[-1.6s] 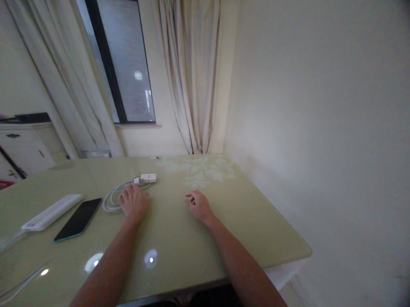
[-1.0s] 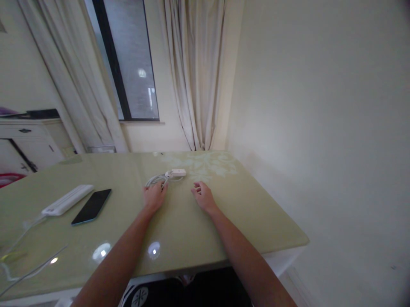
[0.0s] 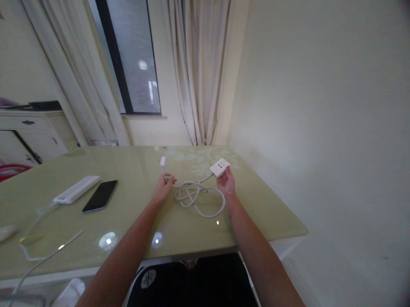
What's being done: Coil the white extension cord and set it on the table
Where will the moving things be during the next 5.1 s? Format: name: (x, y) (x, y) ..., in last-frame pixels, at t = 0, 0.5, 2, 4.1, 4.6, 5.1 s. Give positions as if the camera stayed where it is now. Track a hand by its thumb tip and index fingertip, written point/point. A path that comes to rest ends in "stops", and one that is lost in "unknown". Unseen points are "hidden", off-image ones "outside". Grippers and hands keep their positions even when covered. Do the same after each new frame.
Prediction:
white extension cord: (194, 190) (195, 194) (192, 189) (198, 180) (200, 166) (192, 166)
left hand: (174, 175)/(171, 176) (171, 180)/(168, 189) (196, 193)/(194, 177) (173, 162)/(171, 162) (194, 165)/(192, 174) (182, 158)/(184, 163)
right hand: (225, 165)/(223, 164) (222, 165)/(220, 169) (196, 182)/(199, 179) (214, 163)/(213, 161) (211, 145)/(208, 145) (199, 161)/(200, 164)

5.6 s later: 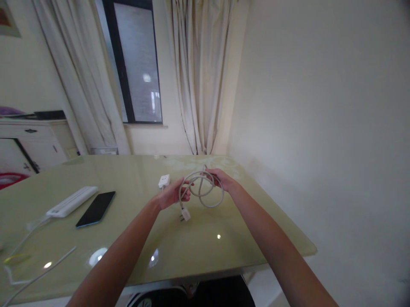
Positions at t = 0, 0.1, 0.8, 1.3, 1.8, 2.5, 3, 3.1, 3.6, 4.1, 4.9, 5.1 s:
white extension cord: (195, 185) (195, 184) (192, 184) (190, 188) (191, 194) (198, 190) (193, 192) (192, 192) (190, 192) (187, 193) (184, 195) (182, 198)
left hand: (185, 177)/(191, 186) (185, 177)/(190, 187) (187, 185)/(186, 188) (182, 191)/(186, 193) (190, 203)/(193, 206) (188, 198)/(185, 193) (181, 193)/(178, 184) (177, 189)/(177, 184) (163, 185)/(171, 183) (179, 189)/(179, 187) (171, 185)/(170, 185) (181, 191)/(179, 187)
right hand: (204, 170)/(204, 175) (206, 171)/(206, 173) (218, 178)/(217, 177) (199, 190)/(204, 177) (197, 193)/(197, 184) (227, 177)/(225, 179) (211, 183)/(207, 187) (206, 186)/(201, 189) (208, 182)/(203, 186) (209, 182)/(211, 188) (202, 188)/(204, 186) (202, 186)/(203, 189)

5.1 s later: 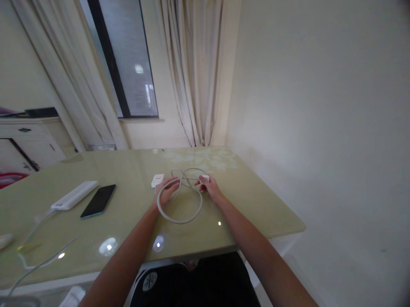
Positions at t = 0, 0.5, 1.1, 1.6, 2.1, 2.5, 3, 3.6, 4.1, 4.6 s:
white extension cord: (181, 188) (183, 187) (180, 190) (181, 190) (184, 193) (195, 185) (197, 174) (205, 161) (202, 169) (194, 180)
left hand: (179, 182)/(177, 178) (182, 183)/(180, 176) (183, 183)/(185, 183) (179, 181)/(178, 182) (154, 180)/(160, 175) (176, 164)/(184, 158) (187, 189)/(188, 191) (179, 145)/(182, 146) (174, 157)/(177, 155) (166, 178)/(167, 176)
right hand: (199, 176)/(201, 179) (187, 188)/(194, 185) (188, 191)/(189, 178) (199, 185)/(193, 180) (208, 172)/(205, 170) (183, 173)/(180, 170) unknown

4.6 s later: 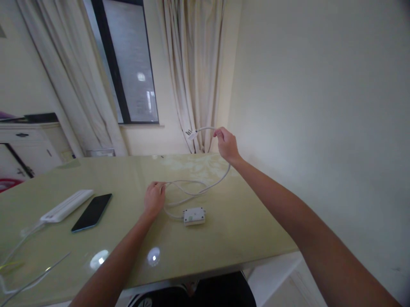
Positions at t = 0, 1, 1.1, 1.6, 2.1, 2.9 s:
white extension cord: (195, 190) (200, 180) (203, 179) (213, 180) (207, 188) (205, 188)
left hand: (165, 187)/(166, 184) (206, 193)/(210, 177) (211, 185)/(212, 171) (216, 151)/(215, 144) (196, 155)/(201, 149) (167, 162)/(167, 162)
right hand: (217, 129)/(214, 138) (234, 118)/(223, 121) (235, 119)/(224, 120) (226, 131)/(227, 138) (207, 144)/(205, 155) (236, 149)/(235, 153)

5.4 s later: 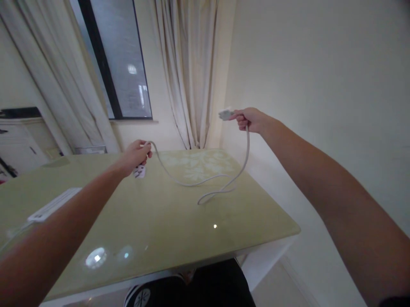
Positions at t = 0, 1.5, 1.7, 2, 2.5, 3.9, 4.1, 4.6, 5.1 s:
white extension cord: (205, 182) (205, 175) (206, 172) (195, 167) (179, 166) (178, 179) stops
left hand: (151, 148)/(150, 147) (138, 168)/(137, 163) (140, 151)/(143, 146) (126, 135)/(126, 128) (150, 180)/(148, 172) (192, 192)/(193, 196) (192, 190)/(193, 193) (193, 191)/(189, 178) (182, 186)/(185, 193)
right hand: (233, 112)/(236, 114) (238, 116)/(247, 115) (237, 102)/(242, 109) (248, 86)/(243, 92) (217, 157)/(217, 163) (196, 183)/(190, 189) (194, 184)/(190, 188) (192, 186)/(188, 188) (196, 181)/(196, 184)

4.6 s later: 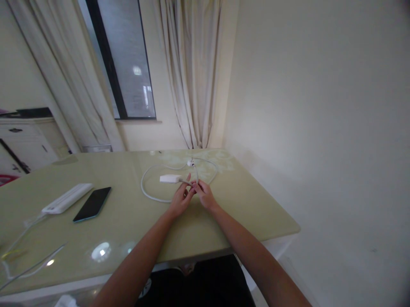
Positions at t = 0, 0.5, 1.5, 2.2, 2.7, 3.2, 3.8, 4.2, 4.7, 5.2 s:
white extension cord: (181, 177) (180, 177) (183, 177) (187, 175) (185, 174) (186, 178) (193, 178) (191, 179) (190, 180) (189, 182)
left hand: (195, 188)/(191, 176) (184, 183)/(186, 190) (184, 187)/(183, 192) (178, 185)/(177, 182) (147, 184)/(153, 181) (158, 178)/(162, 179) (187, 187)/(194, 193) (179, 183)/(188, 185) (167, 179)/(172, 184) unknown
right hand: (193, 183)/(190, 185) (198, 179)/(197, 182) (193, 186)/(194, 174) (223, 172)/(219, 175) (211, 174)/(209, 177) (220, 173)/(218, 177) (189, 190)/(185, 187) (185, 195)/(178, 186) (174, 205)/(174, 198) (181, 198)/(183, 199)

